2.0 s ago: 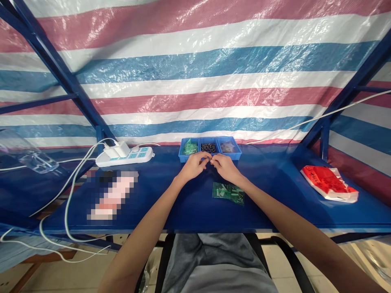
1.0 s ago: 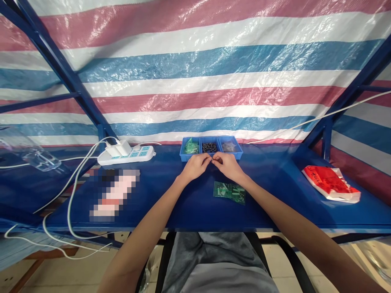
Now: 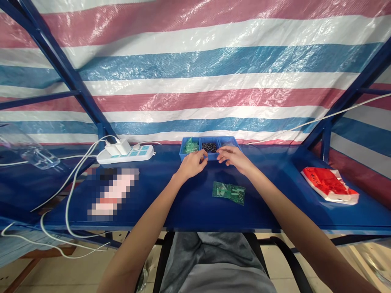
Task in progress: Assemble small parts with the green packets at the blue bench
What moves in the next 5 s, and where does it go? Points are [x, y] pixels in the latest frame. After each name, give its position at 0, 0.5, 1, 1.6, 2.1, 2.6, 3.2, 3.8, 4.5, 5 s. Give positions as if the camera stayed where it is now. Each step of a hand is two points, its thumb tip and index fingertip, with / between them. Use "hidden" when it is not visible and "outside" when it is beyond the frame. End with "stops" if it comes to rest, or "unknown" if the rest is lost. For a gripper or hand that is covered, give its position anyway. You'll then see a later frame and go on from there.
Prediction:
small green packet: [221, 190] [218, 191] [218, 172] [214, 161] [213, 165] [214, 166] [214, 168] [211, 161] stops
left hand: [207, 159]/[208, 159] [211, 166]/[210, 167] [220, 179]/[215, 169] [211, 162]/[208, 169] [212, 160]/[207, 168] [213, 160]/[206, 173] [215, 161]/[206, 173] [215, 167]/[208, 166] [217, 169]/[213, 156] [212, 161]/[212, 159]
right hand: [218, 152]/[217, 153] [218, 192]/[223, 185] [217, 169]/[221, 168] [213, 162]/[216, 164] [216, 162]/[217, 164] [218, 159]/[218, 164] [219, 161]/[219, 166] [216, 163]/[216, 164] [218, 161]/[218, 156] [217, 156]/[216, 155]

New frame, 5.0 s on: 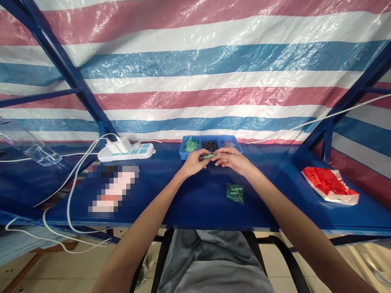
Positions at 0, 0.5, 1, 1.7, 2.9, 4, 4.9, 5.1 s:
small green packet: [210, 157] [211, 155] [213, 155] [210, 154] [213, 160] [188, 145] hidden hidden
small green packet: [235, 193] [235, 193] [235, 193] [235, 193] [235, 193] [235, 193] [221, 173] [217, 171]
left hand: [212, 160]/[212, 158] [210, 151]/[209, 147] [213, 164]/[213, 157] [209, 163]/[210, 147] [219, 168]/[212, 158] [188, 148]/[189, 151] [222, 178]/[217, 162] [221, 180]/[219, 163]
right hand: [217, 155]/[216, 154] [212, 154]/[221, 162] [215, 151]/[214, 158] [215, 156]/[211, 154] [213, 153]/[216, 160] [213, 169]/[218, 172] [218, 170]/[220, 161] [218, 167]/[219, 158]

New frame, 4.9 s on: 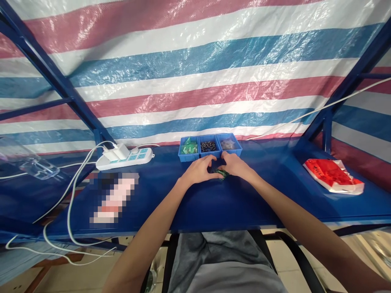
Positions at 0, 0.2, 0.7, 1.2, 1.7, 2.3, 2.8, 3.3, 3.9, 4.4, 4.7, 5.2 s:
small green packet: [222, 173] [218, 171] [215, 163] [211, 164] [211, 162] [211, 163] [213, 162] [210, 162] [210, 161] [210, 157] [210, 152] [213, 157]
left hand: [223, 177]/[217, 162] [223, 180]/[219, 162] [212, 162]/[213, 162] [208, 157]/[208, 163] [208, 155]/[205, 163] [212, 160]/[206, 164] [214, 165]/[214, 157] [207, 163]/[206, 160] [211, 165]/[211, 163] [205, 162]/[213, 146] [206, 154]/[207, 155] [214, 167]/[215, 157]
right hand: [219, 169]/[221, 161] [218, 167]/[218, 158] [218, 170]/[216, 165] [211, 164]/[217, 167] [213, 156]/[218, 161] [212, 158]/[217, 161] [214, 153]/[216, 154] [212, 163]/[216, 168] [209, 156]/[216, 165] [211, 159]/[213, 163] [209, 159]/[210, 155] [215, 155]/[215, 164]

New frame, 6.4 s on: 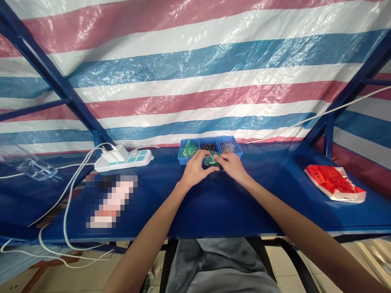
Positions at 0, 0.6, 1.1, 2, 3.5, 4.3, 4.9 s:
small green packet: [210, 160] [208, 153] [204, 152] [189, 141] hidden hidden hidden
left hand: [217, 166]/[211, 155] [207, 159]/[208, 150] [205, 157]/[207, 151] [188, 143]/[185, 134] [189, 190]/[188, 181] stops
right hand: [214, 154]/[221, 166] [211, 159]/[209, 159] [212, 158]/[209, 148] [209, 163]/[206, 154] [226, 197]/[228, 179] [235, 179]/[229, 171] [226, 159]/[218, 153]

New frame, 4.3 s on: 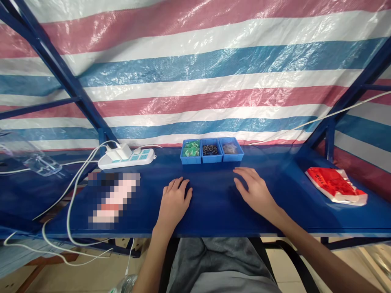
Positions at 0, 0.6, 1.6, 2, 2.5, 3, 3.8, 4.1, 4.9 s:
blue plastic bin: [191, 151] [191, 151] [191, 152] [190, 152] [194, 163] [191, 173] [200, 179] [201, 178] [210, 172]
bunch of green packets: [192, 149] [192, 149] [190, 149] [190, 150] [193, 162] [191, 171] [201, 175] [202, 175] [214, 170]
left hand: [188, 187]/[189, 180] [188, 188]/[188, 178] [181, 147]/[178, 139] [182, 154]/[183, 143] [184, 150]/[184, 148] [183, 154]/[181, 163] [187, 173]/[185, 170] [196, 185]/[189, 166] [219, 183]/[197, 157]
right hand: [236, 179]/[230, 171] [227, 160]/[220, 153] [222, 165]/[217, 159] [222, 165]/[217, 160] [216, 172]/[209, 164] [207, 181]/[198, 175] [205, 186]/[201, 171] [207, 187]/[198, 164] [213, 178]/[208, 157]

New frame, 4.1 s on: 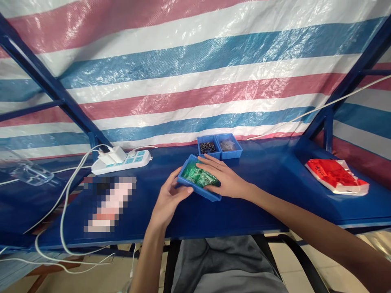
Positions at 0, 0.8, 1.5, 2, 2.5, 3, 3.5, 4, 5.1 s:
blue plastic bin: [199, 178] [208, 171] [202, 168] [194, 163] [195, 163] [198, 162] [210, 164] [201, 163] [183, 150]
bunch of green packets: [199, 175] [211, 169] [209, 168] [212, 166] [214, 169] [215, 171] [218, 184] [216, 181] [218, 181]
left hand: [194, 187]/[186, 167] [218, 182]/[193, 157] [214, 178]/[182, 159] [208, 176]/[180, 162] [210, 178]/[191, 172] [210, 179]/[193, 169] [212, 182]/[200, 165] [205, 179]/[193, 164] [177, 147]/[173, 146]
right hand: [206, 187]/[195, 165] [211, 177]/[205, 156] [212, 170]/[208, 162] [219, 165]/[221, 159] [221, 163]/[221, 156] [216, 169]/[209, 161] [215, 177]/[207, 171] [213, 183]/[203, 175] [229, 153]/[227, 149]

